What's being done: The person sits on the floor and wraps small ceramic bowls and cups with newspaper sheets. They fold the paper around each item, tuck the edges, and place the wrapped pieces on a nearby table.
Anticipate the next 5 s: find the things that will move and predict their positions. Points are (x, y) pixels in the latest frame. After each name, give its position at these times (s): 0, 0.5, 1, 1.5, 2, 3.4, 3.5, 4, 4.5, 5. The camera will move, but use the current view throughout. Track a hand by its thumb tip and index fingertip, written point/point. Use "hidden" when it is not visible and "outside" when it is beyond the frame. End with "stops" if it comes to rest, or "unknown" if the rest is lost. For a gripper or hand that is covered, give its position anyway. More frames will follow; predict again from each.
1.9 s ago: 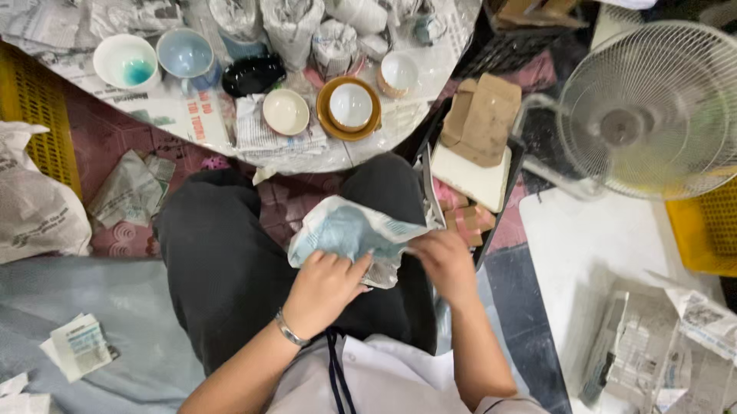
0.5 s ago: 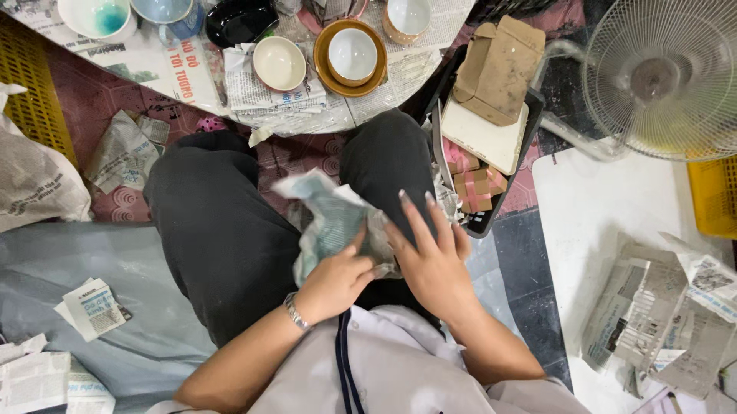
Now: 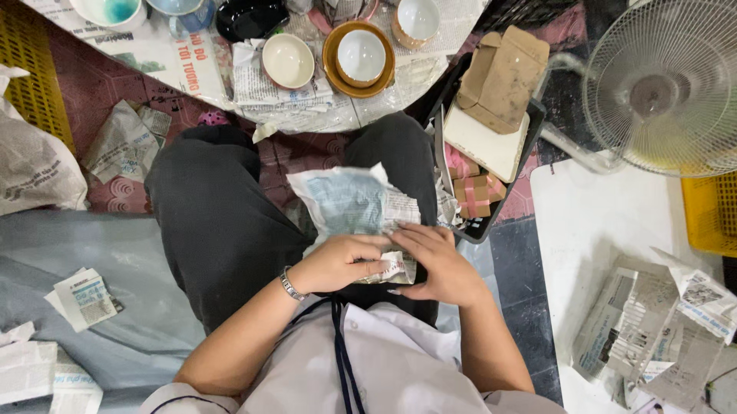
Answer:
newspaper sheet with red headline: (357, 219) (360, 228) (361, 225) (364, 211) (362, 209) (374, 215) (375, 213) (381, 211) (378, 194) (362, 191)
left hand: (384, 268)/(381, 266) (339, 292)/(362, 235) (329, 245)/(332, 237) (333, 188)/(332, 191) (328, 239)/(329, 240) (323, 221)/(322, 227) (326, 227)/(325, 231) (351, 285)/(324, 206) (351, 204)/(343, 219) (358, 222)/(347, 192)
right hand: (403, 292)/(394, 236) (408, 256)/(406, 249) (411, 240)/(410, 234) (416, 222)/(413, 218) (410, 206)/(416, 209) (383, 262)/(390, 222) (398, 265)/(396, 215) (405, 238)/(398, 223) (409, 194)/(422, 192) (403, 192)/(411, 184)

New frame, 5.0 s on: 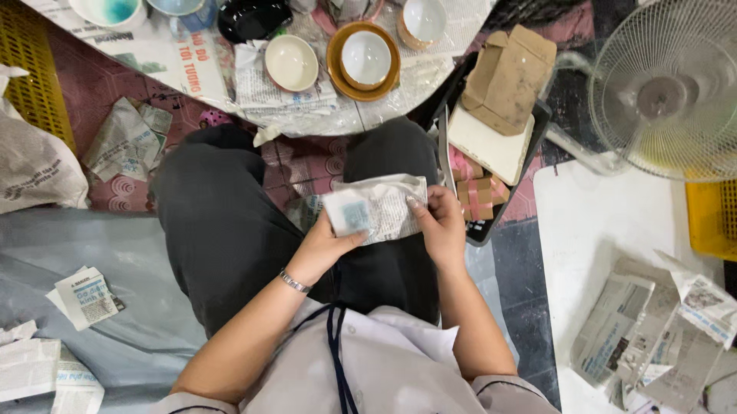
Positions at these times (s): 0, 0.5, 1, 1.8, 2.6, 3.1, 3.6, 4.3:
newspaper sheet with red headline: (375, 208) outside (223, 24) (231, 22) outside stops
small cream bowl with red outside: (291, 63) (291, 63) (280, 55) (252, 36) outside stops
newspaper-wrapped cup: hidden outside outside outside outside outside outside (249, 102)
left hand: (366, 232)/(355, 201) (198, 80)/(189, 60) (241, 100)/(244, 98) (262, 102)/(248, 96) (276, 86)/(271, 66) (293, 98)/(288, 74) (260, 71)/(257, 57) (244, 109)/(244, 73)
right hand: (412, 202)/(420, 194) (311, 101)/(312, 66) (307, 111)/(305, 104) (295, 109)/(275, 89) (303, 108)/(290, 94) (317, 30)/outside (314, 21)/outside (289, 124)/(280, 93)

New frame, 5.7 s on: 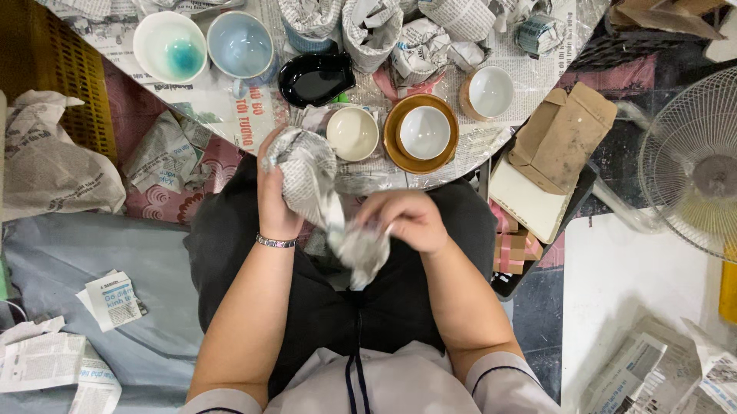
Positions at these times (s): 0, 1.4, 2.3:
newspaper-wrapped cup: (303, 170) (334, 182) (339, 191)
left hand: (273, 169)/(282, 128) (306, 165)/(340, 147) (327, 173)/(348, 156)
right hand: (388, 223)/(385, 224) (349, 205)/(338, 182) (353, 203)/(342, 186)

